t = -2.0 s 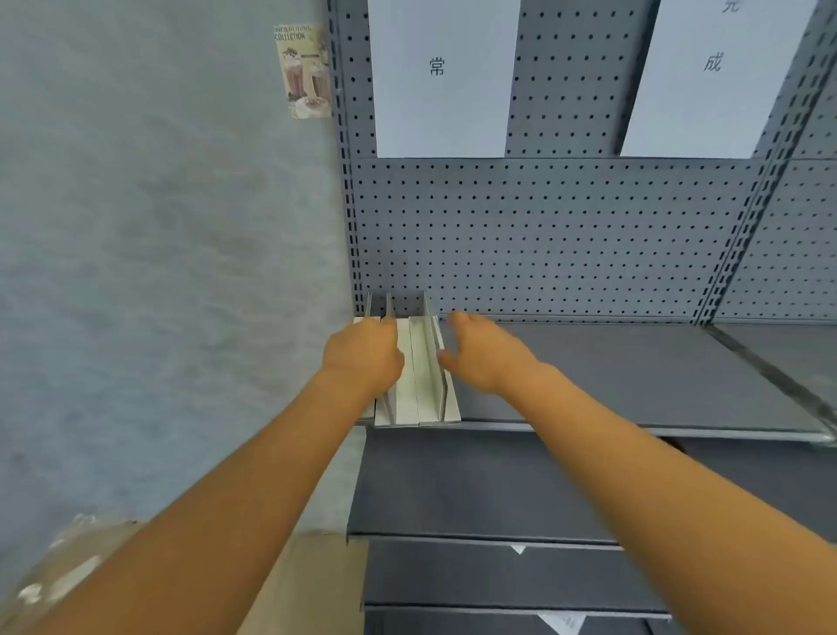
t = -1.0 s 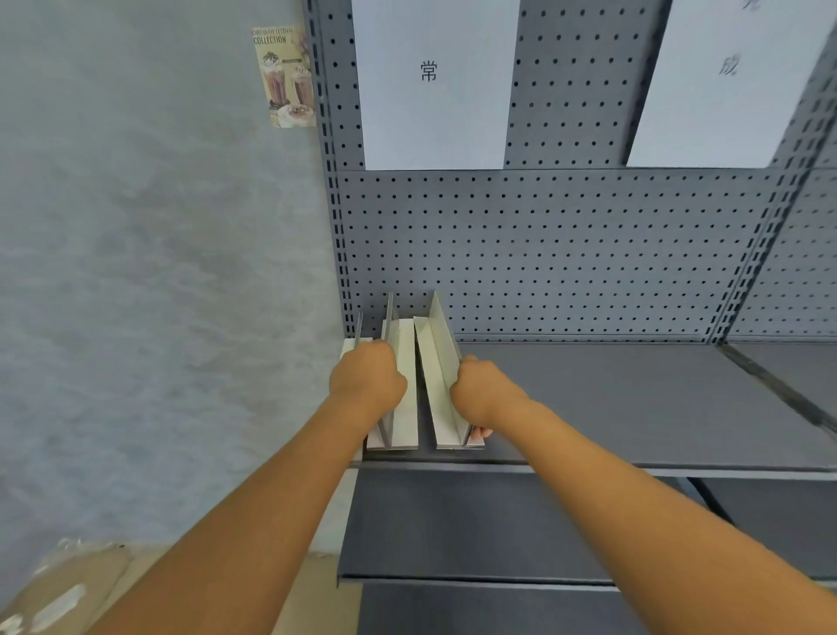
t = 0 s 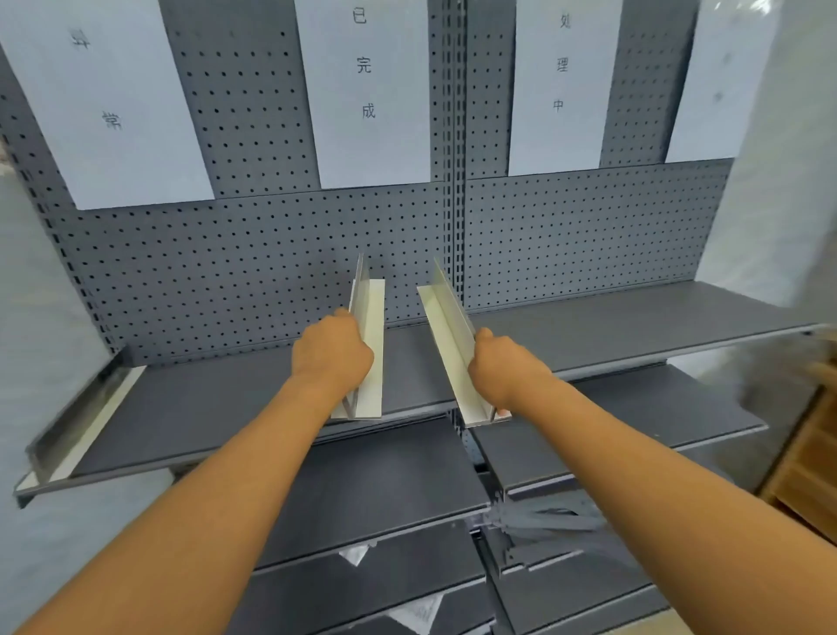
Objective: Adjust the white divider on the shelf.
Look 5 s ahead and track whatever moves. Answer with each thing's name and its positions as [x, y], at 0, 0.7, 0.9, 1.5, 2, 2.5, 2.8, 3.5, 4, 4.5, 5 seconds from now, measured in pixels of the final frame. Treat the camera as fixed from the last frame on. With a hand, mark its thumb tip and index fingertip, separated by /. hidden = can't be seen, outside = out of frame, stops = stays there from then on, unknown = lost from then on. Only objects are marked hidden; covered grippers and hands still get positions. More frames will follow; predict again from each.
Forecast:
white shelf divider: [365, 340] [507, 314] [504, 324] [499, 345] [489, 341] [484, 337] stops
white shelf divider: [452, 343] [592, 316] [596, 311] [576, 319] [571, 319] [595, 302] [643, 302] [635, 325] [630, 323] [606, 293] [606, 293]
left hand: [347, 340]/[342, 334] [495, 313]/[492, 310] [490, 324]/[492, 322] [492, 340]/[484, 344] [484, 334]/[473, 334] [574, 298]/[561, 296] [618, 291]/[606, 289] [643, 304]/[629, 304] [632, 307]/[617, 305] [598, 278]/[583, 273] [435, 357]/[411, 339]
right hand: [488, 357]/[484, 350] [627, 318]/[622, 317] [632, 313]/[625, 312] [620, 314]/[610, 315] [615, 314]/[606, 315] [643, 296]/[633, 293] [695, 294]/[683, 293] [686, 315]/[672, 311] [681, 314]/[668, 308] [636, 282]/[613, 269] [501, 332]/[466, 302]

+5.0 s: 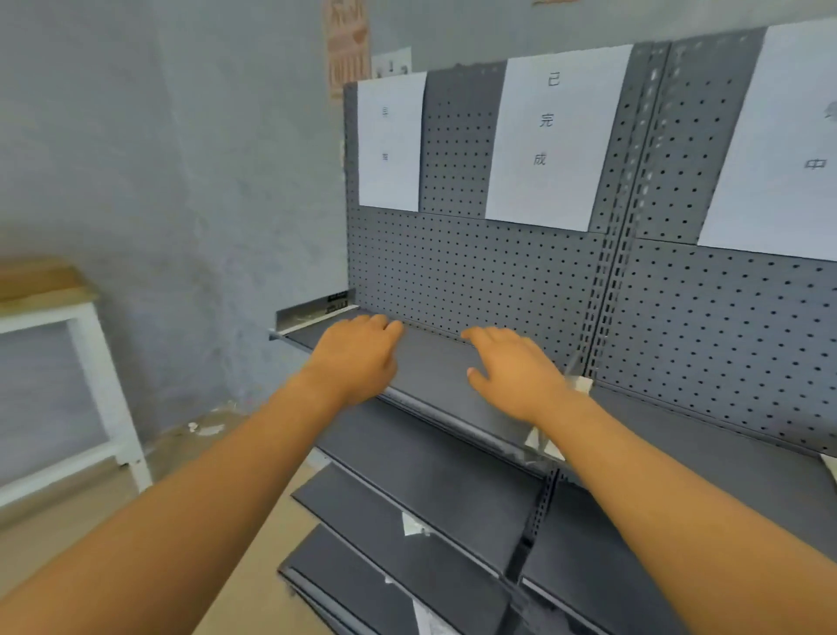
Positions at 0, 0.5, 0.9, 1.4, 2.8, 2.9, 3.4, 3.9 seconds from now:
white shelf divider: [314, 314] [314, 314] [314, 314] [314, 314] [387, 332] [392, 336] [394, 344] [382, 338]
left hand: [390, 344]/[394, 328] [240, 319]/[245, 310] [239, 292]/[242, 283] [251, 288]/[257, 283] [341, 295]/[351, 292] [344, 300]/[355, 296] [353, 309]/[363, 305] [330, 301]/[337, 297]
right hand: [470, 363]/[463, 327] [294, 323]/[294, 298] [282, 303]/[283, 288] [299, 304]/[311, 303] [382, 338]/[392, 341] [389, 343]/[398, 345] [395, 364]/[408, 359] [366, 321]/[381, 311]

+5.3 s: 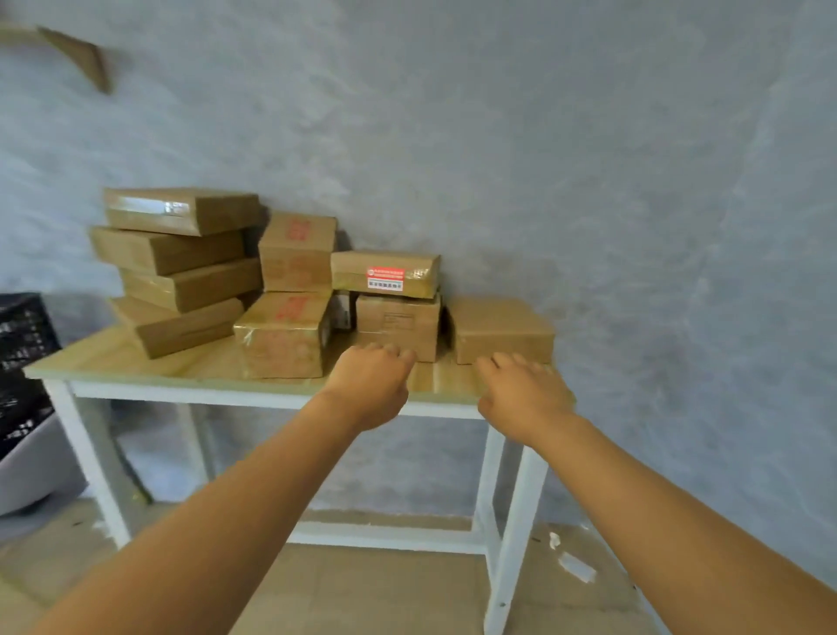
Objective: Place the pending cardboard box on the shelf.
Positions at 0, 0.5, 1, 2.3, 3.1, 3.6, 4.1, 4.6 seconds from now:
cardboard box with yellow tape and red seal: [386, 272] [386, 272] [386, 272] [393, 229] [360, 185] [365, 191] [369, 189] [370, 201]
left hand: [404, 371]/[410, 359] [283, 319]/[291, 305] [349, 281]/[351, 275] [352, 229]/[342, 233] [391, 186]/[362, 209] [354, 191]/[329, 206] [322, 194]/[334, 202] [325, 200]/[328, 210]
right hand: [487, 390]/[485, 373] [342, 326]/[335, 307] [406, 301]/[406, 286] [428, 238]/[432, 251] [375, 237]/[397, 191] [402, 218]/[427, 222] [430, 208]/[432, 220] [419, 219]/[425, 222]

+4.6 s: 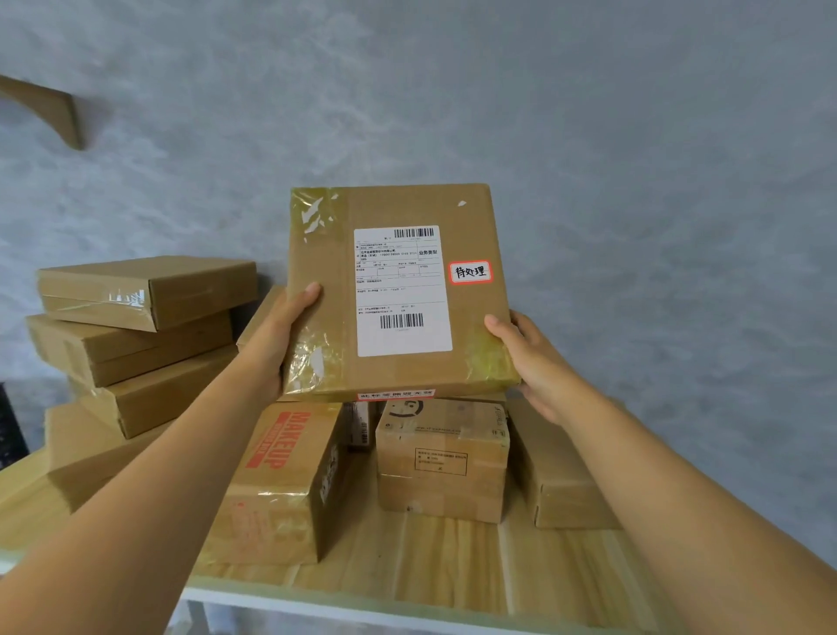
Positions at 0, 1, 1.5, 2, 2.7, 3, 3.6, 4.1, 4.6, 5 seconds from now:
cardboard box with yellow tape and red seal: [396, 289] [485, 358] [678, 586] hidden hidden hidden hidden hidden hidden hidden
left hand: [321, 290]/[330, 300] [416, 336]/[418, 341] [564, 478]/[590, 501] unknown
right hand: [482, 314]/[487, 312] [578, 370]/[579, 379] outside unknown

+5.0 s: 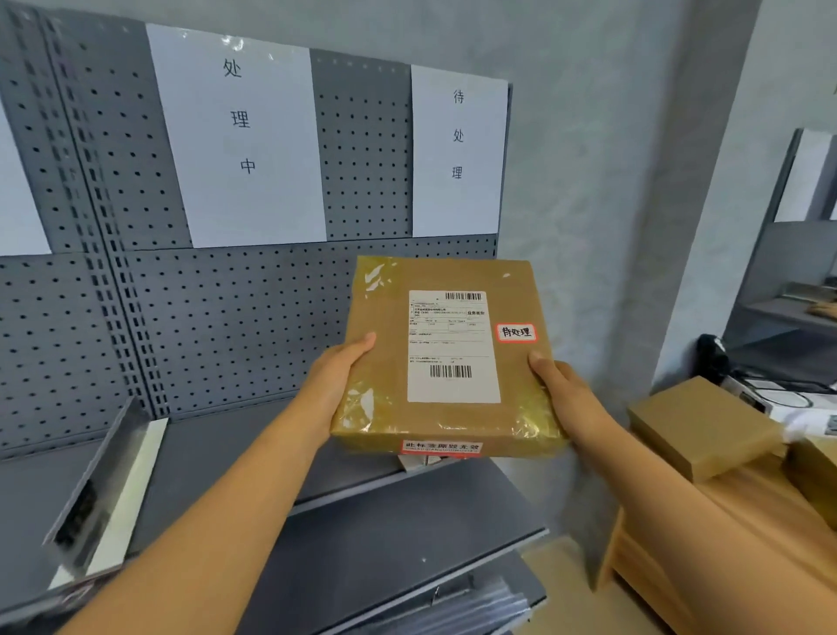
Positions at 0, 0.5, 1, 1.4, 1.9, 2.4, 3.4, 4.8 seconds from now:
cardboard box with yellow tape and red seal: [447, 354] [490, 312] [494, 350] [491, 365] [484, 368] [503, 362] hidden hidden
left hand: [376, 337]/[385, 351] [437, 298]/[439, 312] [439, 342]/[442, 357] [439, 364]/[438, 375] [426, 361]/[407, 363] [357, 349]/[340, 338] unknown
right hand: [530, 351]/[524, 363] [542, 311]/[529, 324] [524, 336]/[517, 358] [511, 348]/[510, 371] [504, 349]/[508, 353] [427, 343]/[406, 327] unknown

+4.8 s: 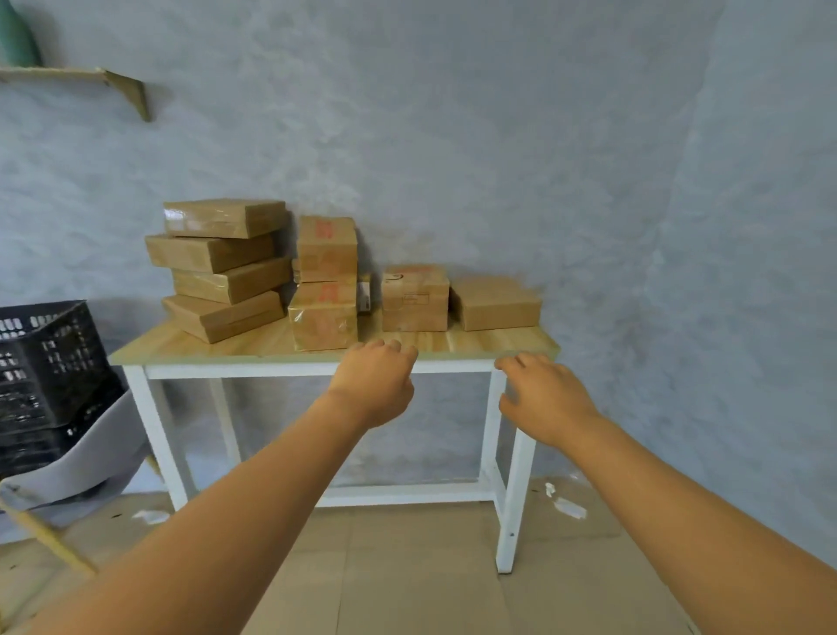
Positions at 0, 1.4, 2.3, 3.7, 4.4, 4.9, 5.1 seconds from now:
plain flat cardboard box with pending sticker: [496, 301] [492, 304] [507, 247] [507, 230] [501, 226] [513, 230] [514, 232]
left hand: [408, 370]/[411, 354] [470, 294]/[454, 308] [491, 256]/[469, 249] [468, 214]/[464, 228] [479, 227]/[463, 220] [486, 225]/[477, 215] [485, 222]/[480, 221]
right hand: [508, 389]/[499, 361] [519, 295]/[527, 305] [528, 242]/[534, 248] [540, 221]/[530, 233] [549, 226]/[563, 234] [548, 219]/[541, 230] [552, 223]/[543, 234]

